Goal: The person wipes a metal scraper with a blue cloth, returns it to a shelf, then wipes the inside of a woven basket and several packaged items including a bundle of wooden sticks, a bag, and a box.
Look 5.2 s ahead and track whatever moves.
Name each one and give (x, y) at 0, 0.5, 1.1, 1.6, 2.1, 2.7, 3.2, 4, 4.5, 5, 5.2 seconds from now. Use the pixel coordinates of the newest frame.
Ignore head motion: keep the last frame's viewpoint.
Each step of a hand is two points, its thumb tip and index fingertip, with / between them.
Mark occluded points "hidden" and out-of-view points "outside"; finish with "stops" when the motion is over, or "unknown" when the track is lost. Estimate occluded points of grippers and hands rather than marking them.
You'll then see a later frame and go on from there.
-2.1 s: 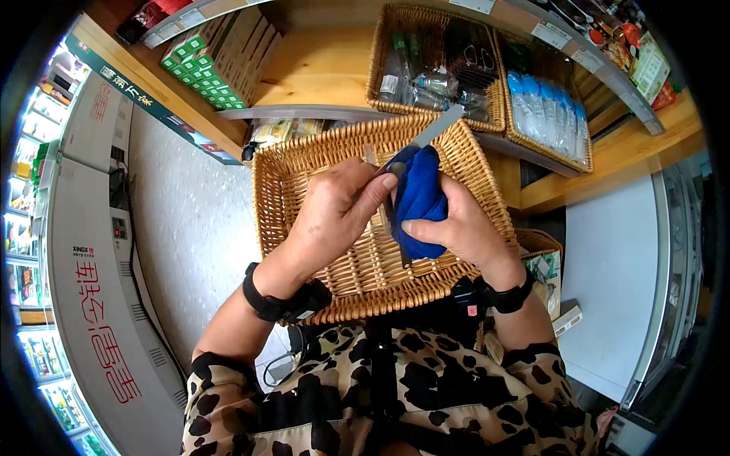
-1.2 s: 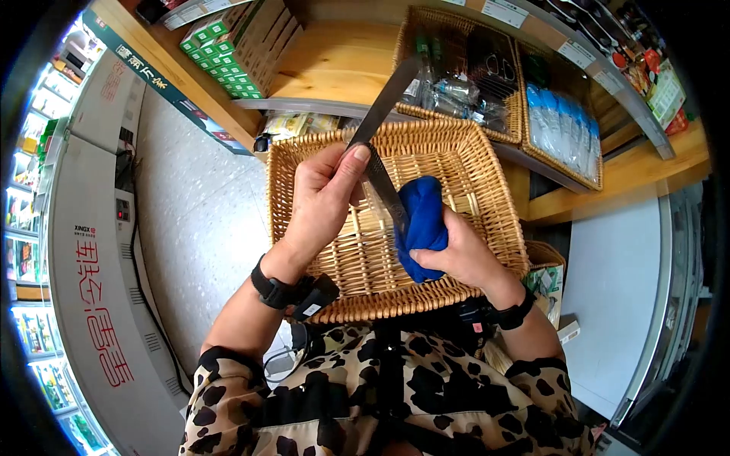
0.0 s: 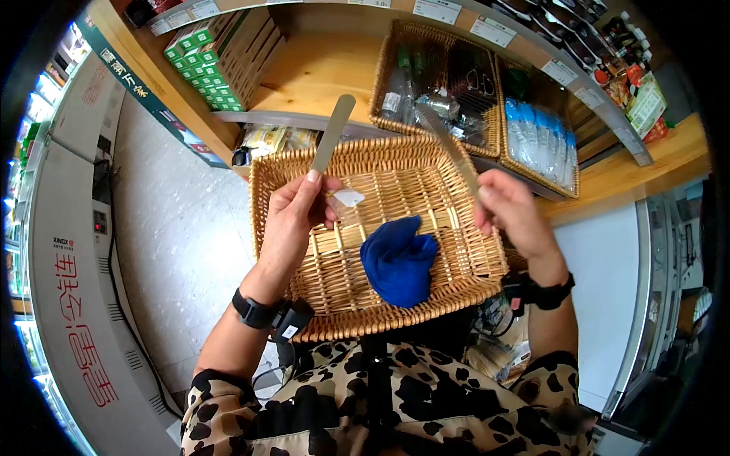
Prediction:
flat metal scraper: (452, 152) (483, 95) (452, 73) hidden hidden hidden hidden hidden hidden hidden hidden
flat metal scraper: (330, 139) (338, 151) (333, 158) (334, 159) (335, 165) (353, 172) (412, 224) (474, 225) (469, 206) (474, 184) (479, 185)
blue cloth: (399, 262) (399, 262) (399, 262) (399, 262) (399, 262) (394, 264) (436, 214) (497, 197) (450, 226) (438, 235) (443, 232)
small clear packet with white tag: (344, 199) (349, 209) (343, 207) (343, 204) (346, 212) (365, 234) (414, 280) (433, 298) (428, 293) (423, 292) (412, 274)
left hand: (312, 172)/(338, 187) (320, 182)/(341, 200) (316, 185)/(333, 200) (317, 183)/(334, 200) (318, 195)/(336, 202) (340, 214)/(356, 219) (415, 247)/(413, 258) (445, 262)/(438, 281) (444, 256)/(433, 269) (432, 260)/(424, 271) (412, 251)/(407, 251)
right hand: (481, 188)/(477, 198) (493, 109)/(490, 114) (457, 85)/(458, 83) (450, 90)/(449, 86) (461, 92)/(454, 90) (395, 273)/(397, 253) (455, 238)/(460, 197) (537, 173)/(527, 150) (483, 218)/(481, 174) (460, 227)/(461, 185) (456, 233)/(467, 191)

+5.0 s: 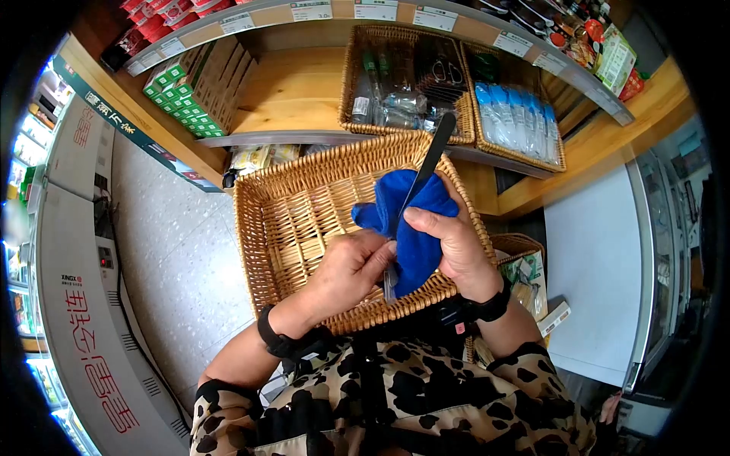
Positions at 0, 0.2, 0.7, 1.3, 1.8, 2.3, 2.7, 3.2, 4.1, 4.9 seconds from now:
flat metal scraper: (424, 169) (429, 168) (344, 217) (303, 207) (318, 206) (379, 142) (431, 78) (416, 65) hidden hidden
blue cloth: (411, 226) (415, 223) (380, 261) (392, 268) stops
small clear packet with white tag: (390, 280) (377, 265) (340, 248) (294, 220) (315, 222) (317, 219) (293, 242) (280, 247) (279, 248) (357, 248)
left hand: (394, 249)/(390, 260) (373, 242)/(371, 243) (346, 208)/(347, 213) (284, 183)/(298, 191) (297, 198)/(309, 210) (297, 207)/(309, 210) (277, 232)/(284, 233) (269, 240)/(274, 240) (268, 241)/(273, 238) (352, 250)/(335, 193)
right hand: (412, 212)/(415, 173) (410, 218)/(420, 177) (368, 268)/(369, 226) (382, 224)/(369, 226) (360, 239)/(361, 244) (411, 170)/(408, 172) (443, 88)/(443, 86) (420, 70)/(422, 71) (418, 78)/(414, 79) (353, 234)/(349, 231)

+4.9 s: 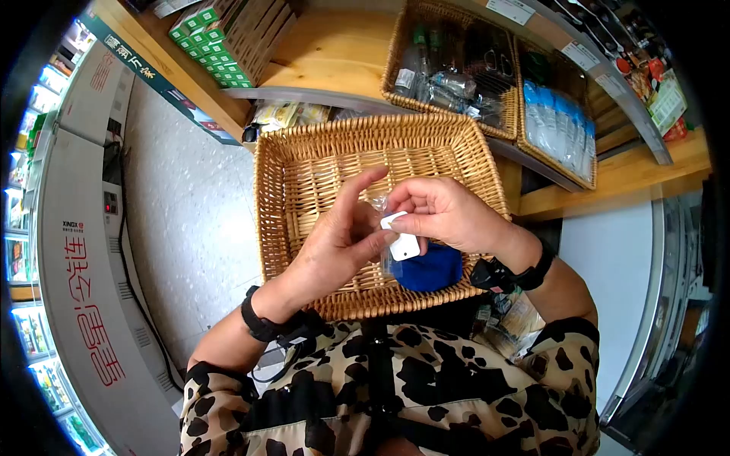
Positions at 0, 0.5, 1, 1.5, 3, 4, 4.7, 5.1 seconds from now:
small clear packet with white tag: (396, 236) (403, 217) (426, 202) (507, 121) (510, 113) (506, 117) hidden hidden
left hand: (390, 236)/(381, 170) (397, 216)/(382, 160) (407, 207)/(400, 172) (374, 208)/(374, 213) (277, 216)/(275, 212) (277, 218)/(273, 214) (259, 226)/(253, 216) (289, 257)/(277, 229)
right hand: (395, 220)/(388, 215) (407, 209)/(400, 202) (431, 199)/(422, 189) (510, 119)/(506, 111) (513, 112)/(518, 102) (514, 112)/(515, 107) (510, 129)/(508, 122) (472, 262)/(469, 229)

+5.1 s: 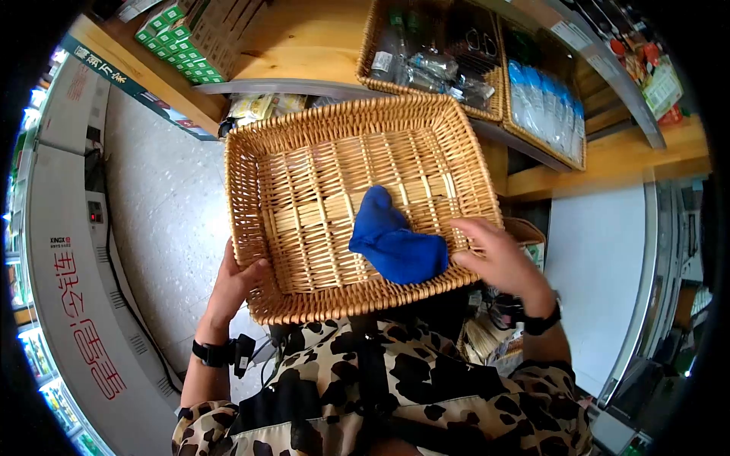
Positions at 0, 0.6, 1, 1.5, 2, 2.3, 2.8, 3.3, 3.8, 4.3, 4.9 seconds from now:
blue cloth: (395, 242) (398, 240) (421, 216) (336, 246) (364, 230) (410, 232) (276, 189) (377, 170) (411, 185) (370, 223) (531, 217)
left hand: (265, 259)/(252, 229) (256, 271)/(251, 234) stops
right hand: (457, 255)/(453, 219) (408, 264)/(416, 246) (431, 239)/(445, 196) (347, 295)/(319, 276) (375, 275)/(351, 255) (421, 250)/(410, 236) (282, 218)/(262, 196) (402, 177)/(385, 167) (415, 215)/(406, 198) (364, 260)/(343, 224) (555, 223)/(544, 169)

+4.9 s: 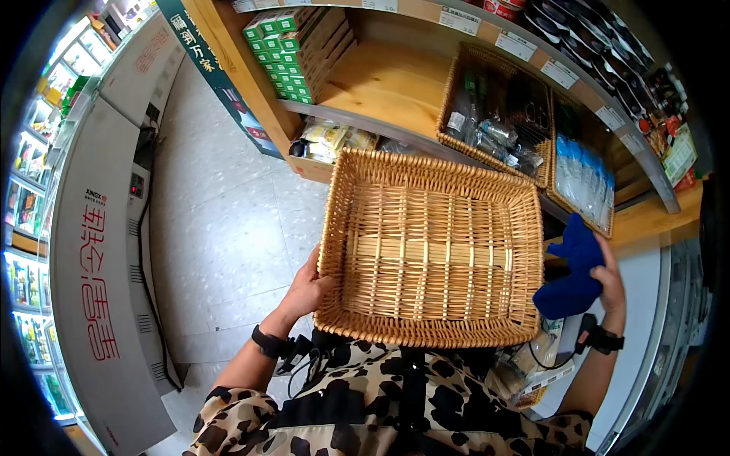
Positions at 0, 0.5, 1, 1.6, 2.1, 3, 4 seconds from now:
blue cloth: (571, 271) (533, 280) (534, 315) (558, 298) (587, 231) (433, 222) (420, 230)
large woven basket: (430, 251) (431, 251) (441, 253) (447, 252) (459, 241) (392, 182) (379, 135)
left hand: (333, 280)/(332, 241) (334, 279)/(332, 241) (336, 278)/(335, 249) (333, 293)/(339, 268) (327, 308)/(338, 289) (305, 290)/(322, 281) (345, 216)/(356, 206)
right hand: (591, 274)/(586, 233) (539, 264)/(543, 248) (542, 310)/(535, 295) (568, 299)/(557, 290) (568, 254)/(559, 248) (443, 189)/(434, 189) (410, 219)/(415, 196)

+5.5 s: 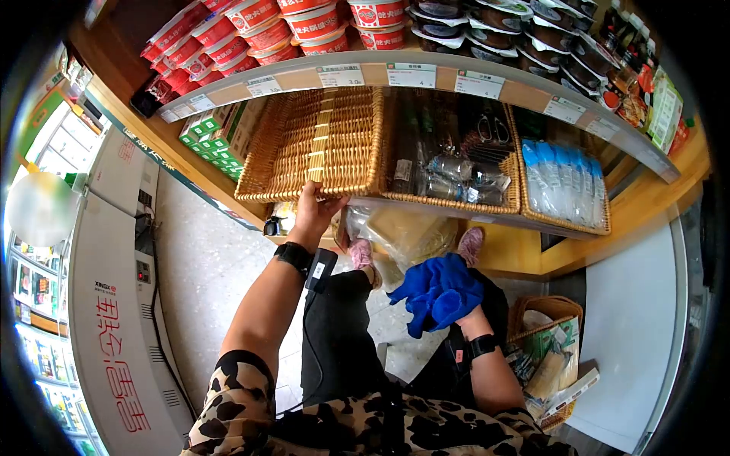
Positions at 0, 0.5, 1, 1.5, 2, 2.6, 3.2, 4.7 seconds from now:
blue cloth: (438, 293) (437, 289) (436, 291) (435, 290) (436, 291) (446, 290) (386, 334) (409, 231)
left hand: (317, 181)/(329, 180) (316, 171)/(330, 174) (319, 172)/(331, 175) (321, 174)/(328, 181) (323, 175)/(327, 181) (368, 227)/(376, 228) (385, 314)/(396, 305) (393, 214)/(384, 198)
right hand: (444, 272)/(439, 269) (448, 265)/(441, 263) (445, 266)/(439, 263) (444, 269)/(438, 265) (444, 271)/(438, 266) (455, 271)/(446, 266) (383, 343)/(380, 320) (511, 202)/(516, 205)

